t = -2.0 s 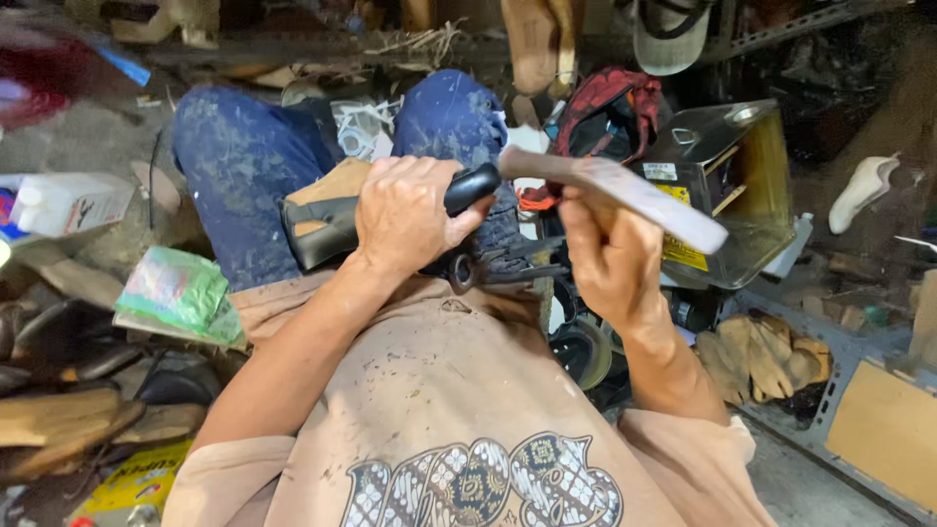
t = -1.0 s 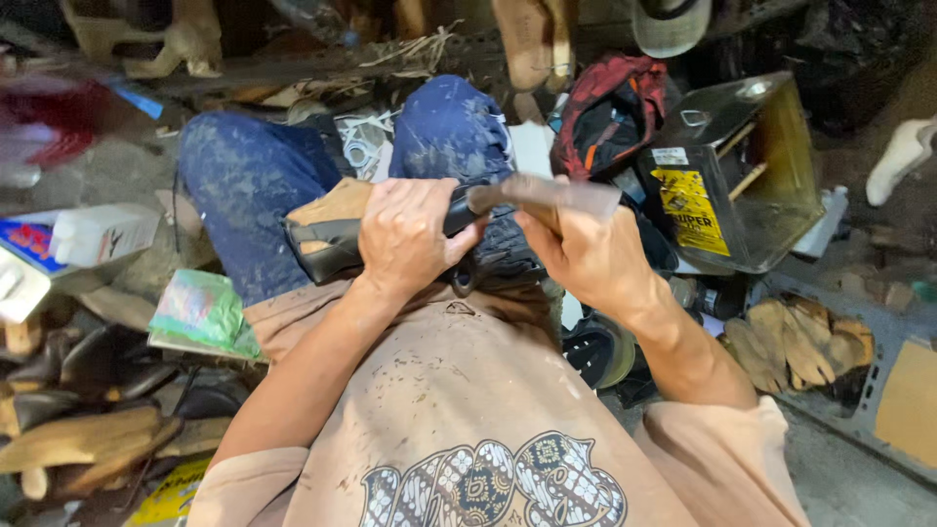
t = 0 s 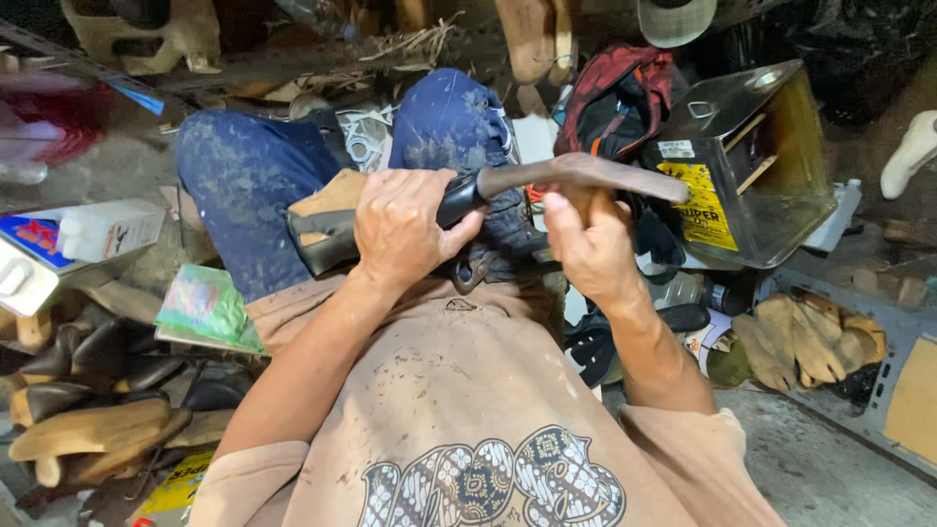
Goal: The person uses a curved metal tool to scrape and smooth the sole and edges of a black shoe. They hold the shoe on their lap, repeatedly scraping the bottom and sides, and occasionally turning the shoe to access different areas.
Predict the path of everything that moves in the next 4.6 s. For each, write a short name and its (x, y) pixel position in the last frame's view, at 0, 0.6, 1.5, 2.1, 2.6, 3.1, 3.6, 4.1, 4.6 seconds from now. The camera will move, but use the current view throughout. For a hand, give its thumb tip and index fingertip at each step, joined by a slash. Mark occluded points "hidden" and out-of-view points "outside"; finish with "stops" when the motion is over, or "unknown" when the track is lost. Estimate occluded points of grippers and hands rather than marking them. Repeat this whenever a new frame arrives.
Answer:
black leather shoe on wooden last: (381, 217) (422, 225) (416, 222) (407, 219) (417, 216) (407, 220) (385, 234) (379, 228) (377, 233)
cobbler's hammer with curved head and wooden handle: (583, 176) (609, 192) (570, 176) (518, 200) (554, 167) (585, 181) (546, 209) (534, 201) (539, 207)
left hand: (480, 210)/(452, 179) (496, 238)/(482, 195) (483, 231)/(470, 194) (480, 220)/(465, 185) (464, 218)/(455, 187) (453, 232)/(441, 192) (423, 246)/(413, 206) (405, 241)/(400, 203) (400, 251)/(402, 209)
right hand: (543, 197)/(551, 227) (576, 205)/(583, 242) (543, 200)/(573, 231) (495, 213)/(517, 192) (522, 202)/(525, 194) (555, 206)/(575, 238) (474, 207)/(494, 212) (496, 235)/(493, 207) (497, 234)/(498, 274)

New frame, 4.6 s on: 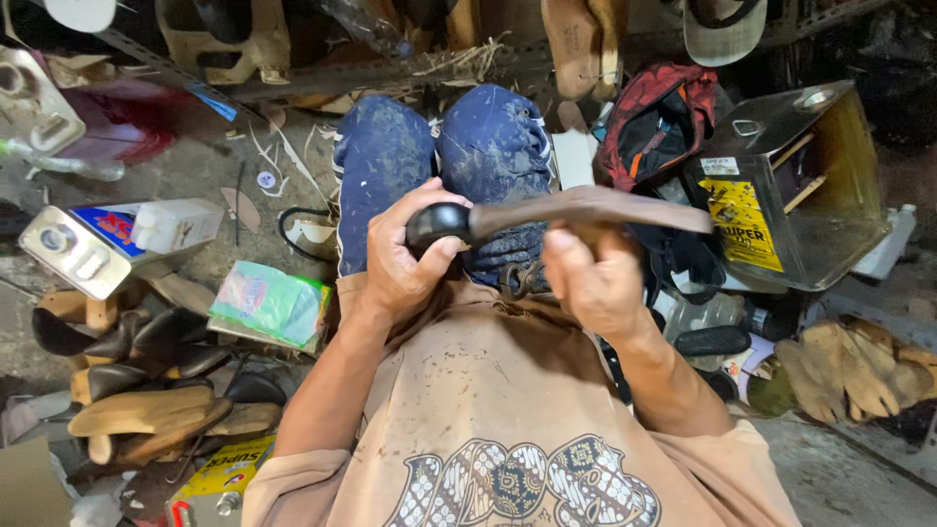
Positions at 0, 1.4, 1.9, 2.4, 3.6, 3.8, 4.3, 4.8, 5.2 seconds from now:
black leather shoe on wooden last: (436, 227) (418, 166) (416, 169) (414, 173) (397, 204) (401, 203) (414, 193) (418, 195) (426, 218)
cobbler's hammer with curved head and wooden handle: (589, 209) (586, 125) (581, 62) outside outside stops
metal pincers: (533, 281) (533, 281) (533, 281) (533, 281) (550, 359) (559, 333) (519, 246) (485, 182) (454, 144)
left hand: (459, 244)/(460, 206) (417, 205)/(389, 182) (411, 207)/(392, 188) (419, 210)/(401, 179) (333, 194)/(387, 160) (335, 194)/(393, 154) (340, 170)/(411, 127) (444, 247)/(357, 163) (410, 208)/(384, 178)
right hand: (547, 233)/(546, 273) (562, 138)/(568, 141) (557, 91)/(565, 85) outside (627, 265)/(552, 256) (635, 252)/(584, 241) (548, 224)/(533, 224) (513, 212)/(508, 194) (448, 193)/(475, 165)

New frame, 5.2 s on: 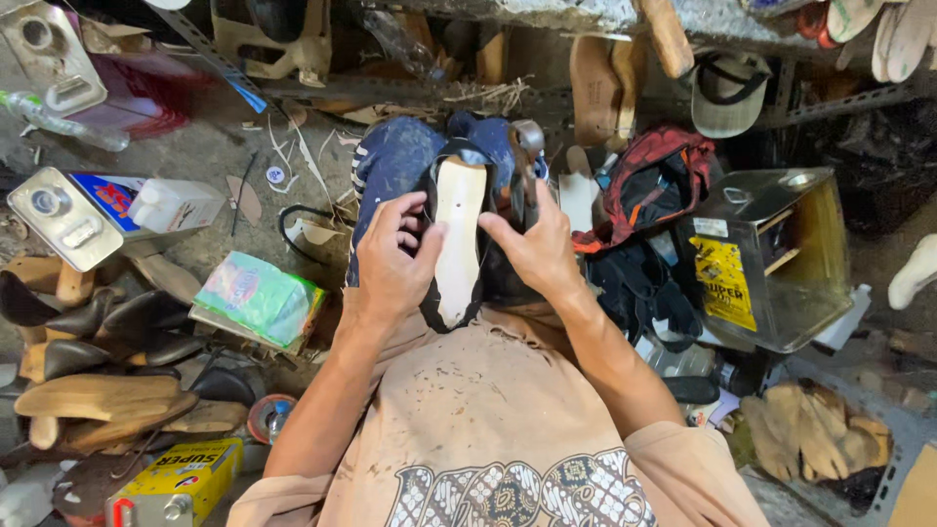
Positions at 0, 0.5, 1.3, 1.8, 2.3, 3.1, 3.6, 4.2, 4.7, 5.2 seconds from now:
black leather shoe on wooden last: (457, 237) (471, 240) (501, 251) (481, 287) (466, 201) (450, 229) (463, 280) (469, 215) (473, 229) (473, 207)
metal pincers: (527, 176) (546, 175) (589, 223) (564, 287) (533, 298) (517, 307) (549, 317) (555, 303) (558, 307) (561, 314)
left hand: (443, 225)/(423, 194) (495, 193)/(475, 119) (521, 287)/(440, 151) (501, 336)/(428, 241) (476, 239)/(438, 124) (466, 289)/(438, 153) (461, 345)/(477, 252) (481, 254)/(485, 215) (484, 279)/(438, 238) (503, 259)/(495, 169)
right hand: (482, 216)/(509, 195) (503, 215)/(516, 195) (550, 253)/(549, 238) (558, 301)/(540, 275) (521, 310)/(494, 294) (529, 318)/(511, 319) (562, 329)/(558, 323) (558, 325)/(550, 316) (558, 325)/(553, 321) (559, 325)/(555, 326)

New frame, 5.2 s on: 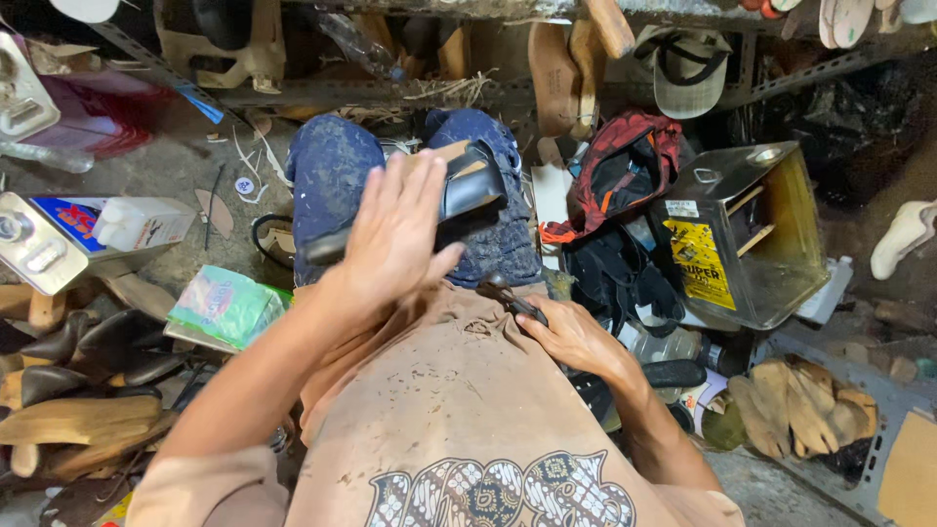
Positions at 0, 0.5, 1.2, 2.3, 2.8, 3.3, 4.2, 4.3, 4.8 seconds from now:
black leather shoe on wooden last: (422, 202) (448, 257) (412, 256) (382, 193) (406, 259) (405, 196) (406, 194) (406, 193) (418, 205)
metal pincers: (515, 303) (522, 311) (519, 305) (478, 266) (518, 269) (457, 264) (447, 230) (447, 231) (457, 250)
left hand: (457, 252)/(441, 163) (468, 316)/(435, 174) (437, 305)/(381, 184) (346, 81)/(361, 78) (340, 139)/(364, 146) (411, 123)/(427, 96) (403, 122)/(419, 99) (404, 122)/(418, 98) (415, 136)/(423, 118)
right hand: (524, 316)/(522, 317) (518, 319)/(522, 321) (524, 325)/(523, 319) (480, 295)/(464, 273) (491, 293)/(486, 279) (459, 287)/(448, 266) (452, 254)/(453, 237) (450, 249)/(448, 231) (466, 268)/(468, 249)

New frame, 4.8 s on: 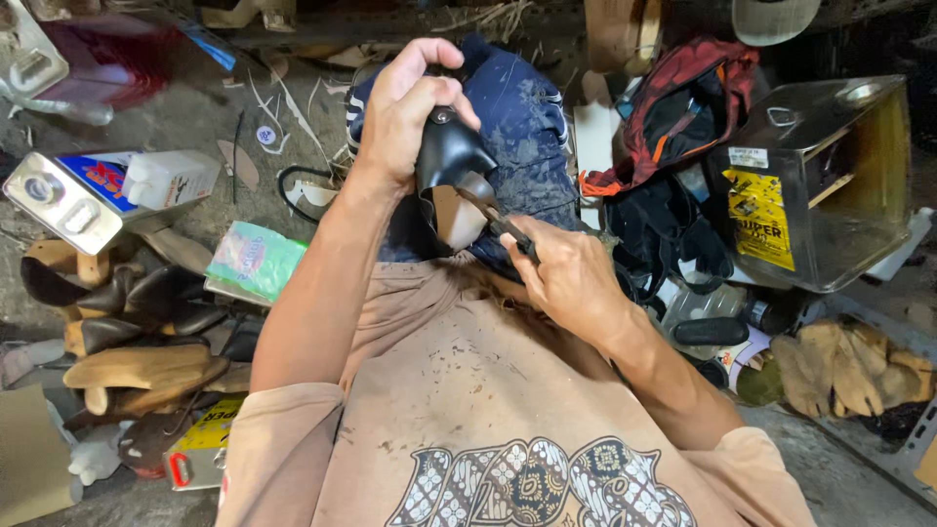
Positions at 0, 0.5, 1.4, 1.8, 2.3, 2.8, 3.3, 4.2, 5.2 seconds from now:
black leather shoe on wooden last: (454, 173) (454, 171) (461, 214) (459, 213) (462, 206) (438, 143) (450, 180) (444, 156) (443, 124)
metal pincers: (498, 222) (501, 219) (511, 178) (504, 174) (581, 185) (579, 231) (577, 239) (508, 216) (503, 184)
left hand: (451, 91)/(460, 67) (470, 158)/(431, 97) (462, 154)/(462, 100) (456, 192)/(456, 100) (432, 212)/(422, 176) (427, 197)/(419, 132) (445, 233)/(420, 184) (451, 192)/(444, 154) (437, 153)/(439, 114)
right hand: (508, 244)/(509, 220) (512, 243)/(507, 228) (527, 219)/(518, 156) (522, 206)/(502, 148) (575, 215)/(585, 157) (562, 252)/(566, 225) (568, 256)/(562, 262) (513, 243)/(502, 217) (518, 219)/(512, 200)

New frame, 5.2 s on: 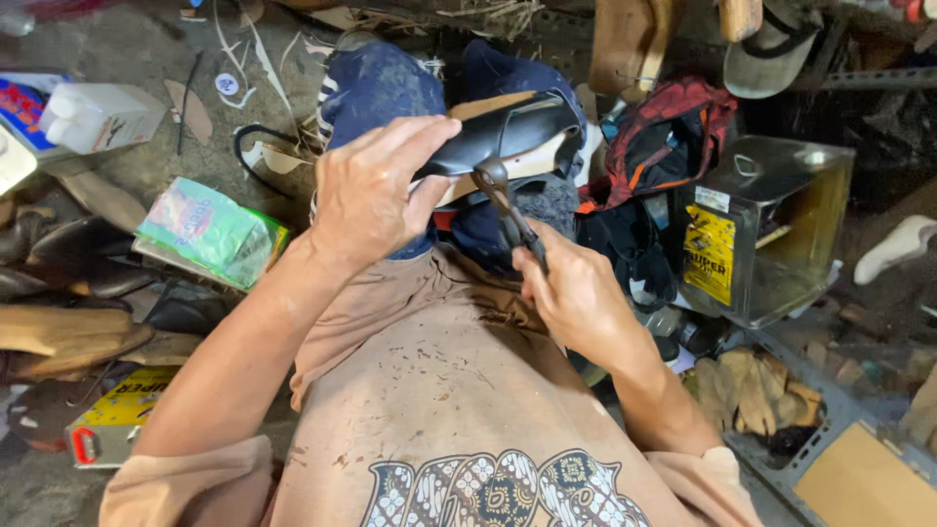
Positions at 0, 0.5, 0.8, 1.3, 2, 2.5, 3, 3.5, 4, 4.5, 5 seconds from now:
black leather shoe on wooden last: (461, 146) (464, 138) (474, 155) (475, 141) (469, 146) (465, 147) (491, 161) (496, 164) (489, 163) (472, 157) (458, 160)
metal pincers: (508, 214) (505, 205) (512, 225) (508, 210) (509, 173) (503, 200) (560, 203) (554, 199) (549, 197) (577, 181) (569, 182)
left hand: (449, 175)/(459, 135) (449, 168)/(461, 121) (451, 196)/(470, 140) (493, 161)/(480, 94) (471, 159)/(480, 88) (461, 176)/(476, 103) (482, 195)/(530, 124) (485, 199)/(531, 118) (542, 155)/(526, 77) (519, 124)/(540, 58) (510, 149)/(534, 71)
right hand: (519, 254)/(513, 231) (511, 235)/(508, 219) (519, 252)/(518, 232) (518, 243)/(516, 226) (522, 218)/(524, 176) (512, 241)/(530, 180) (565, 234)/(584, 188) (562, 236)/(567, 209) (558, 240)/(562, 210) (564, 227)/(604, 190) (556, 218)/(600, 190)

